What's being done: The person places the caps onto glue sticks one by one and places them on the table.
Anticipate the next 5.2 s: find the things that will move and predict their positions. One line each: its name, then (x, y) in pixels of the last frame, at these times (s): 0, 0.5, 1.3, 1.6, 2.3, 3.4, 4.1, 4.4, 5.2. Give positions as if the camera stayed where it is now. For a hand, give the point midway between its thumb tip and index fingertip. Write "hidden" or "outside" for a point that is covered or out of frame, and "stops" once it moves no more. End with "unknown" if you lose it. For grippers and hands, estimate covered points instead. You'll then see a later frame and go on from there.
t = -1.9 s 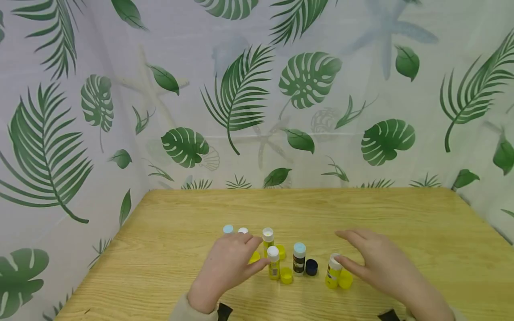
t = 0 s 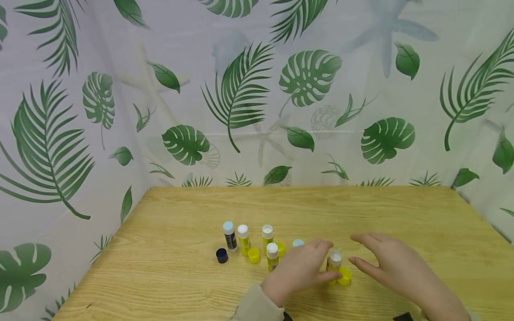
large yellow glue stick: (334, 266) (334, 266) (334, 268) (333, 268) (332, 258) (290, 219) stops
left hand: (338, 252) (337, 257) (336, 259) (336, 259) (336, 250) (297, 214) stops
right hand: (349, 242) (349, 242) (347, 244) (346, 244) (346, 245) (332, 242) (336, 264) (337, 266) (341, 268)

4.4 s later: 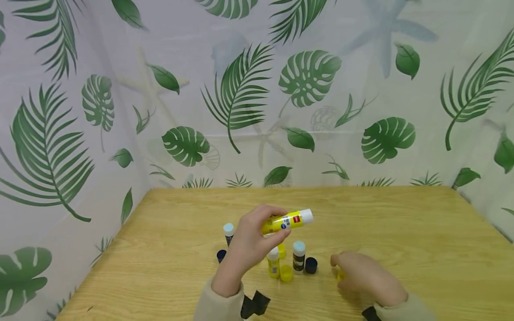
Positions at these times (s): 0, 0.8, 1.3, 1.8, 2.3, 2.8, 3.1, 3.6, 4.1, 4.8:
yellow glue stick cap: (341, 275) (340, 278) (340, 279) (338, 271) (337, 238) (332, 224) (328, 220) (322, 221) stops
right hand: (337, 267) (341, 269) (342, 271) (339, 263) (334, 235) (329, 221) (328, 218) (321, 219) stops

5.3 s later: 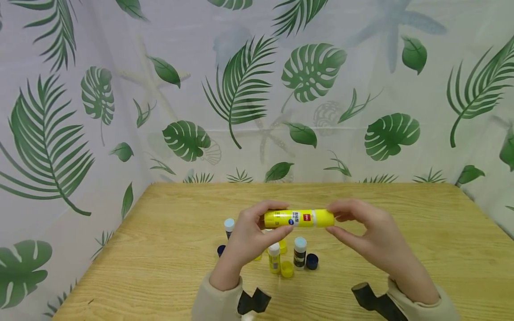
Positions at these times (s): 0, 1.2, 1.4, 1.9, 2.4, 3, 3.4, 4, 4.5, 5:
large yellow glue stick: (294, 218) (295, 221) (296, 221) (297, 221) (299, 221) (306, 218) (307, 218) (336, 213) (362, 211) (360, 219)
yellow glue stick cap: (326, 218) (326, 219) (327, 219) (328, 219) (331, 218) (325, 200) (324, 201) (350, 198) (373, 197) (366, 209)
left hand: (296, 214) (298, 217) (298, 217) (298, 219) (301, 219) (312, 219) (316, 217) (301, 216) (299, 221) (301, 227)
right hand: (327, 215) (327, 217) (328, 217) (329, 216) (331, 212) (325, 195) (322, 198) (345, 195) (366, 194) (362, 204)

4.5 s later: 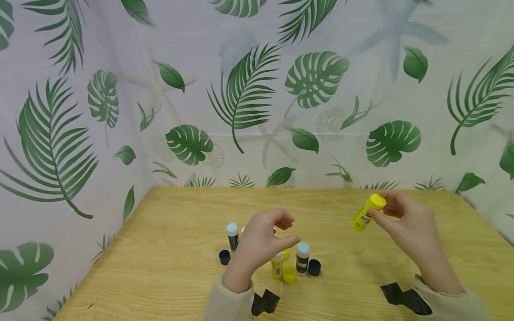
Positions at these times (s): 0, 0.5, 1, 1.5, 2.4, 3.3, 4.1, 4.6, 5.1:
large yellow glue stick: (365, 216) (363, 224) (360, 233) stops
yellow glue stick cap: (377, 202) (369, 214) (365, 220) stops
left hand: (303, 225) (304, 232) (304, 234) (304, 235) (308, 240) (310, 241) (312, 247) stops
right hand: (369, 199) (364, 210) (362, 217) (361, 218) (360, 218) (358, 219) stops

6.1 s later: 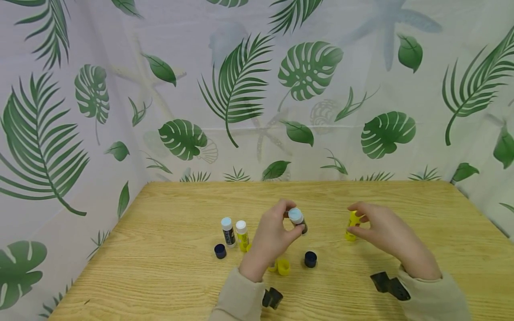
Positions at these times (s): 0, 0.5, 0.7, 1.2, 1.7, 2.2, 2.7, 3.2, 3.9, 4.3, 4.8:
dark blue glue stick cap: (310, 259) (310, 259) (310, 259) (310, 259) (310, 259) (310, 259) (310, 259) (310, 260) (317, 242) (325, 222) (324, 223)
right hand: (347, 216) (334, 220) (328, 225) (315, 240) (313, 247) (312, 251) (313, 253) (314, 253) (316, 236) (324, 221) (322, 220)

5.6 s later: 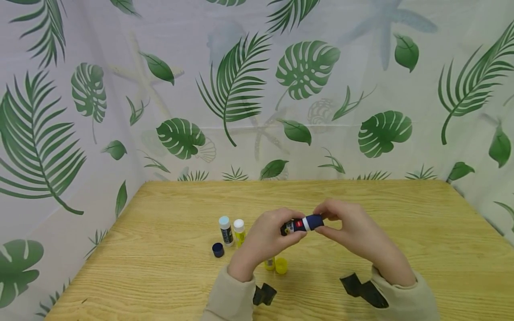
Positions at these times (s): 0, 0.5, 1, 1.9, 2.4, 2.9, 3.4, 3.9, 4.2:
dark blue glue stick: (296, 226) (296, 225) (296, 224) (294, 218) (297, 217) (327, 213) (328, 214) (327, 222) (329, 224)
dark blue glue stick cap: (315, 221) (313, 221) (312, 217) (304, 206) (309, 205) (335, 202) (335, 203) (331, 209) (331, 211)
left hand: (310, 221) (311, 221) (313, 219) (309, 211) (305, 215) (292, 219) (293, 221) (289, 220) (287, 218)
right hand: (317, 219) (316, 218) (318, 211) (304, 202) (307, 204) (330, 200) (332, 200) (329, 206) (329, 208)

